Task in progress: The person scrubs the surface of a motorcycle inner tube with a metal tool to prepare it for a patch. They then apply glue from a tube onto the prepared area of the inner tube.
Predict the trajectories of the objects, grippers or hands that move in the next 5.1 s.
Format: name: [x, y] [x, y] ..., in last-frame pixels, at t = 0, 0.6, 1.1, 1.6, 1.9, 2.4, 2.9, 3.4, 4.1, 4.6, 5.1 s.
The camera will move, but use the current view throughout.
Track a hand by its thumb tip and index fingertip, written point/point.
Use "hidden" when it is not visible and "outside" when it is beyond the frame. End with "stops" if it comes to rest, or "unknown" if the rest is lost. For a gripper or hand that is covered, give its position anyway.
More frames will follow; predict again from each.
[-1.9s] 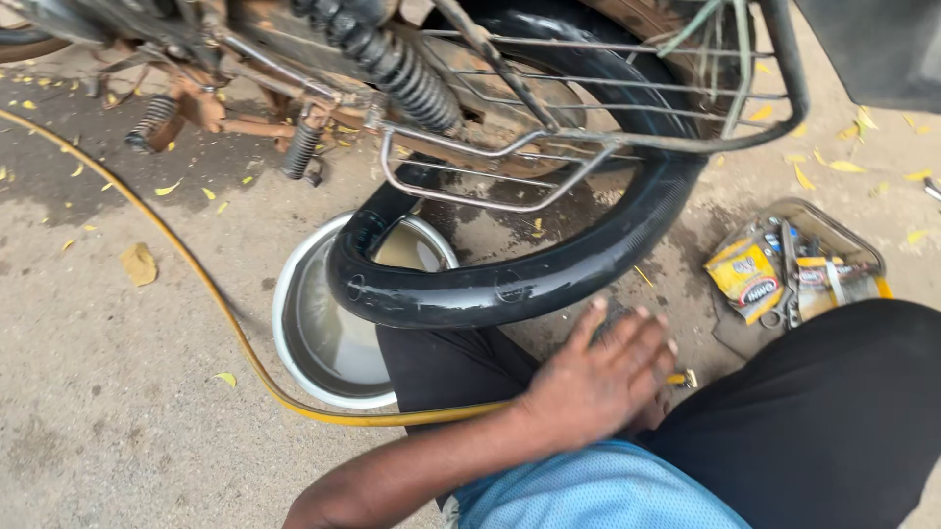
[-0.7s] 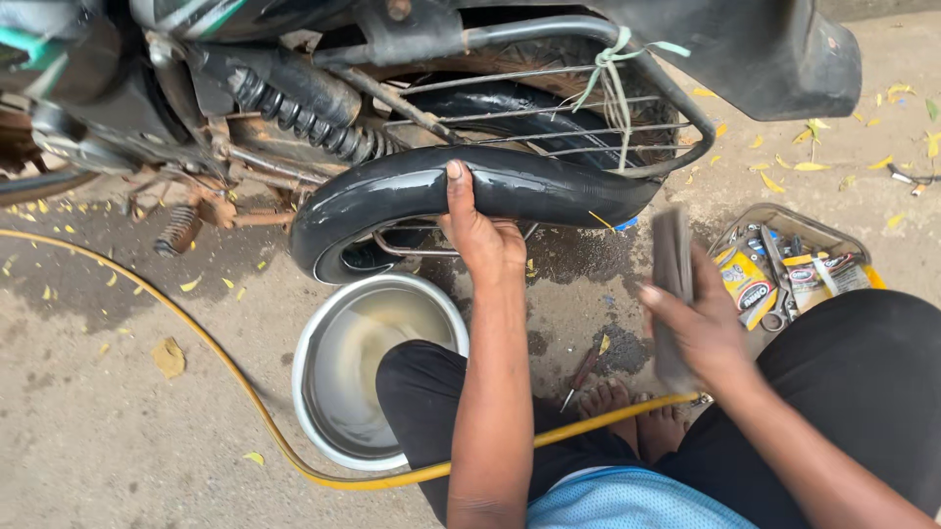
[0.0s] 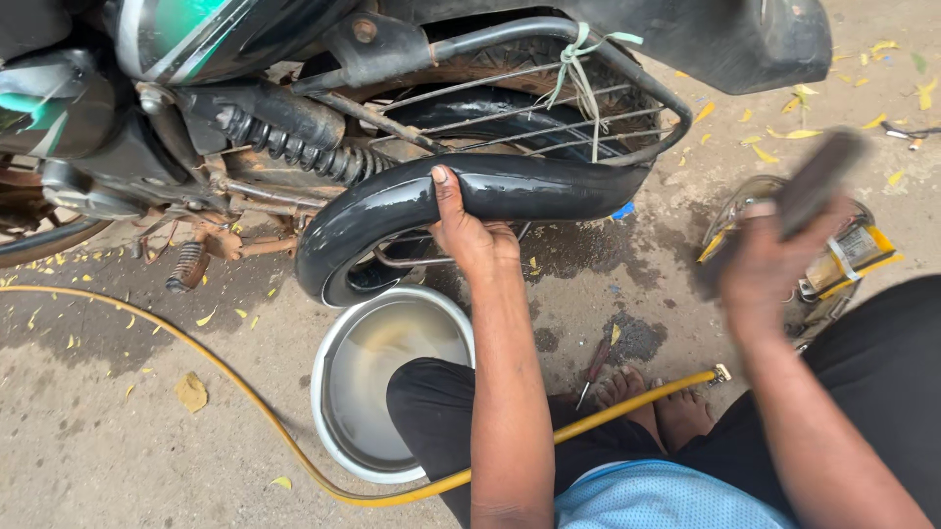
black rubber inner tube: [482, 188] [490, 202] [453, 207] [482, 209] [519, 268] [527, 296] [474, 221] [439, 191] [497, 212] [484, 232] [488, 214]
flat gray metal scrubbing tool: [782, 210] [734, 231] [632, 159] [649, 293] [684, 294] [743, 295] stops
left hand: [441, 173]/[432, 170] [437, 196]/[434, 189] [420, 198]/[442, 186] [421, 208]/[430, 197] [468, 293]/[472, 269] [551, 309]/[544, 295] [387, 235]/[407, 230] [365, 195]/[385, 182] [493, 256]/[460, 197] [480, 263]/[451, 230] [475, 260]/[457, 210]
right hand: [750, 213]/[818, 189] [734, 231]/[750, 205] [527, 218]/[483, 166] [612, 314]/[592, 296] [646, 208]/[637, 213] [603, 214]/[605, 207] [609, 218]/[591, 251] [527, 231]/[552, 144] [573, 231]/[549, 159] [399, 164]/[398, 129] [473, 330]/[463, 314]

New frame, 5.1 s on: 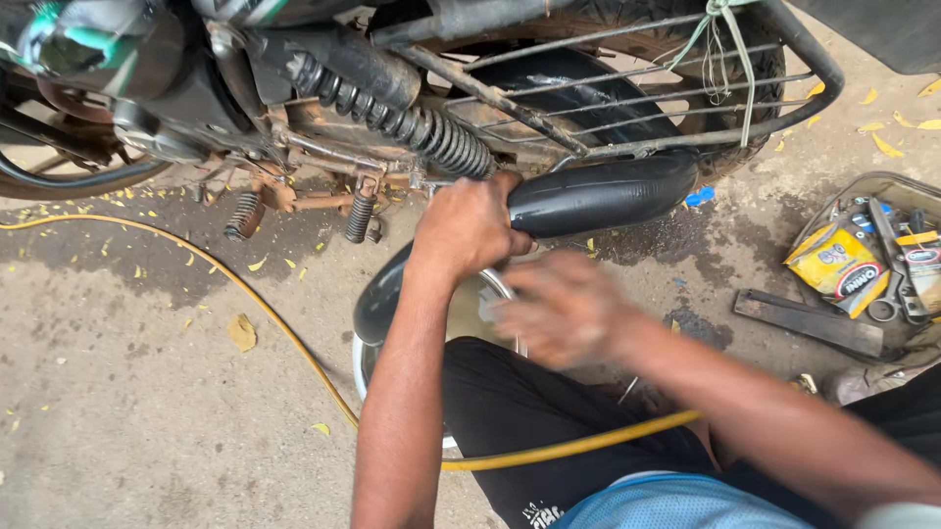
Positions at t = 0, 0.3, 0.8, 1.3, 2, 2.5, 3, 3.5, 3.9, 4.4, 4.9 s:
black rubber inner tube: [544, 204] [547, 203] [545, 204] [549, 204] [564, 232] [586, 265] [569, 252] [568, 263] [562, 256] [563, 243] [555, 202]
flat gray metal scrubbing tool: [809, 322] [796, 319] [766, 306] [698, 332] [618, 246] [615, 182] [664, 202] [638, 297] [636, 288] [611, 160] [659, 228]
left hand: [523, 249]/[510, 193] [527, 247]/[520, 177] [525, 251]/[522, 180] [527, 252]/[525, 179] [551, 277]/[534, 225] [574, 313]/[554, 267] [554, 302]/[541, 245] [553, 306]/[541, 246] [548, 295]/[544, 231] [550, 291]/[541, 229] [525, 254]/[516, 168]
right hand: [513, 323]/[505, 306] [760, 330]/[770, 310] [755, 325]/[765, 308] [701, 335]/[674, 304] [636, 257]/[661, 161] [629, 234]/[652, 147] [638, 231]/[678, 157] [643, 257]/[665, 170] [640, 259]/[676, 178] [628, 225]/[663, 143] [649, 232]/[720, 161]

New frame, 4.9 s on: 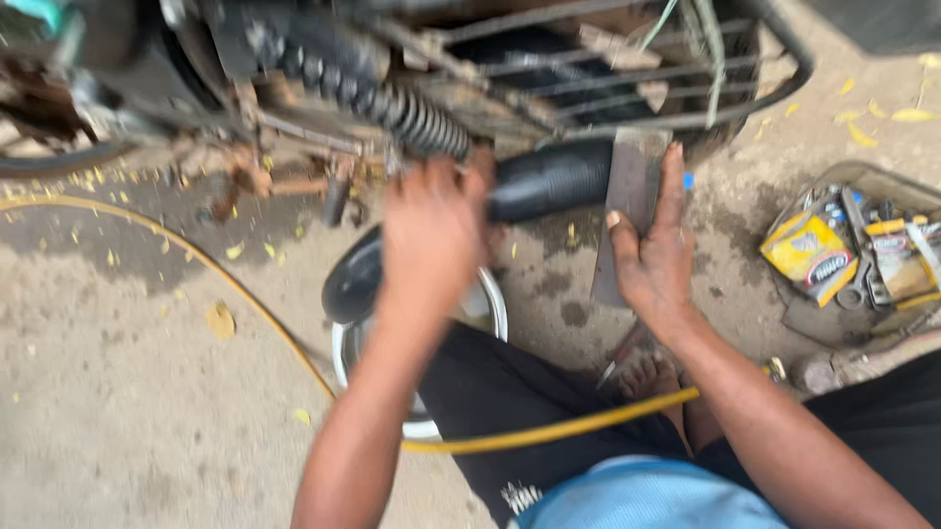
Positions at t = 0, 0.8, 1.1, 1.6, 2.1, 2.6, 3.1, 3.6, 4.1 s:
black rubber inner tube: [526, 185] [549, 217] [546, 217] [547, 227] [545, 221] [555, 223] [552, 232] [552, 242] [561, 237]
flat gray metal scrubbing tool: [629, 213] [625, 253] [672, 166] [602, 269] [566, 147] [641, 140] [662, 250] [589, 277] [608, 184]
left hand: [497, 238]/[487, 150] [527, 261]/[509, 212] [525, 267]/[508, 211] [528, 271]/[511, 205] [527, 265]/[517, 201] [526, 274]/[515, 204] [527, 282]/[514, 214] [529, 281]/[523, 222] [541, 296]/[527, 224]
right hand: [622, 218]/[691, 147] [615, 249]/[632, 150] [630, 197]/[673, 103] [610, 238]/[637, 145] [587, 207]/[614, 114] [624, 183]/[677, 88] [634, 230]/[694, 145] [602, 255]/[640, 170] [602, 220]/[648, 133]

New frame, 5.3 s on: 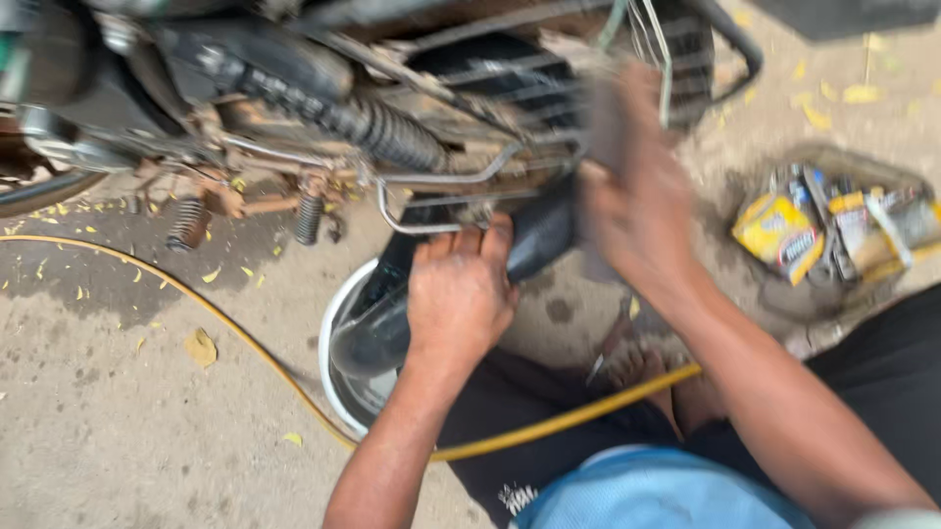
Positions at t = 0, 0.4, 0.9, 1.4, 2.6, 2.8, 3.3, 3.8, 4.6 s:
black rubber inner tube: [535, 231] [525, 225] [507, 194] [522, 228] [534, 246] [542, 239] [532, 234] [527, 229] [522, 222]
flat gray metal scrubbing tool: [603, 165] [583, 146] [633, 220] [608, 252] [627, 273] [584, 177] [608, 187] [652, 234] [634, 218]
left hand: [512, 289]/[498, 219] [503, 277]/[489, 201] [479, 242]/[466, 172] [505, 280]/[490, 210] [522, 303]/[501, 222] [524, 301]/[506, 223] [517, 291]/[497, 208] [516, 282]/[496, 205] [507, 272]/[494, 204]
right hand: [592, 198]/[634, 105] [596, 180]/[639, 91] [613, 224]/[662, 136] [585, 230]/[616, 138] [609, 225]/[644, 147] [591, 203]/[634, 118] [595, 198]/[639, 110] [619, 203]/[663, 135] [603, 209]/[652, 132]

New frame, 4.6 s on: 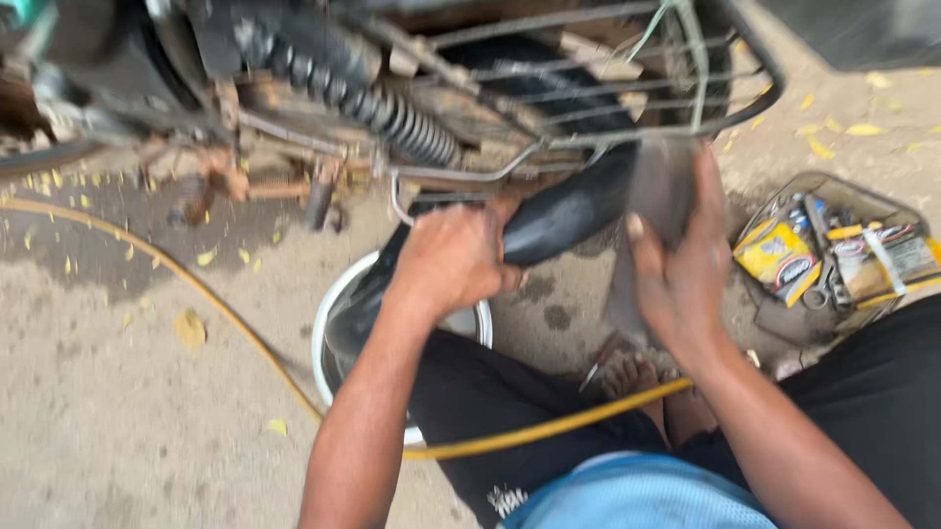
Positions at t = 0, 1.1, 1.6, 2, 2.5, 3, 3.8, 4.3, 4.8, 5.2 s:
black rubber inner tube: [538, 228] [542, 230] [553, 235] [545, 230] [544, 212] [528, 200] [543, 211] [541, 227] [537, 218] [532, 211]
flat gray metal scrubbing tool: [651, 232] [594, 197] [662, 170] [617, 159] [621, 258] [577, 257] [637, 246] [584, 283] [565, 194] [571, 188]
left hand: [519, 276]/[512, 208] [534, 290]/[519, 210] [534, 288]/[519, 205] [531, 287]/[521, 201] [511, 236]/[503, 166] [513, 247]/[488, 198] [525, 263]/[505, 207] [531, 271]/[512, 206] [528, 268]/[509, 208] [529, 257]/[503, 211]
right hand: [620, 222]/[678, 150] [600, 215]/[651, 139] [636, 192]/[702, 118] [620, 186]/[686, 105] [611, 237]/[671, 165] [583, 239]/[611, 151] [622, 221]/[670, 144] [581, 256]/[605, 172] [572, 200]/[611, 116] [578, 204]/[618, 123]

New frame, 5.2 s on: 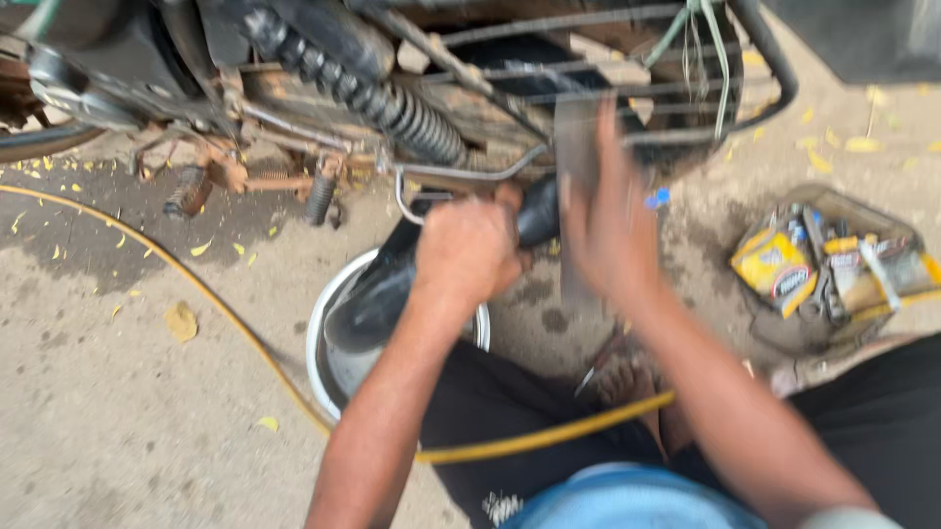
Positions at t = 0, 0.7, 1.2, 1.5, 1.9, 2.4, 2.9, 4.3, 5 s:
flat gray metal scrubbing tool: [578, 191] [601, 273] [583, 250] [664, 220] [661, 231] [619, 288] [590, 279] [588, 218] [670, 242]
left hand: [532, 259]/[507, 212] [519, 243]/[502, 192] [525, 256]/[508, 208] [524, 258]/[509, 206] [528, 266]/[513, 206] [533, 270]/[511, 215] [527, 266]/[510, 213] [518, 267]/[515, 207] [510, 259]/[511, 189]
right hand: [584, 207]/[628, 127] [597, 229]/[640, 154] [587, 225]/[627, 150] [643, 200]/[695, 125] [634, 205]/[697, 126] [613, 236]/[654, 164] [594, 247]/[633, 176] [600, 185]/[629, 144] [643, 248]/[707, 171]

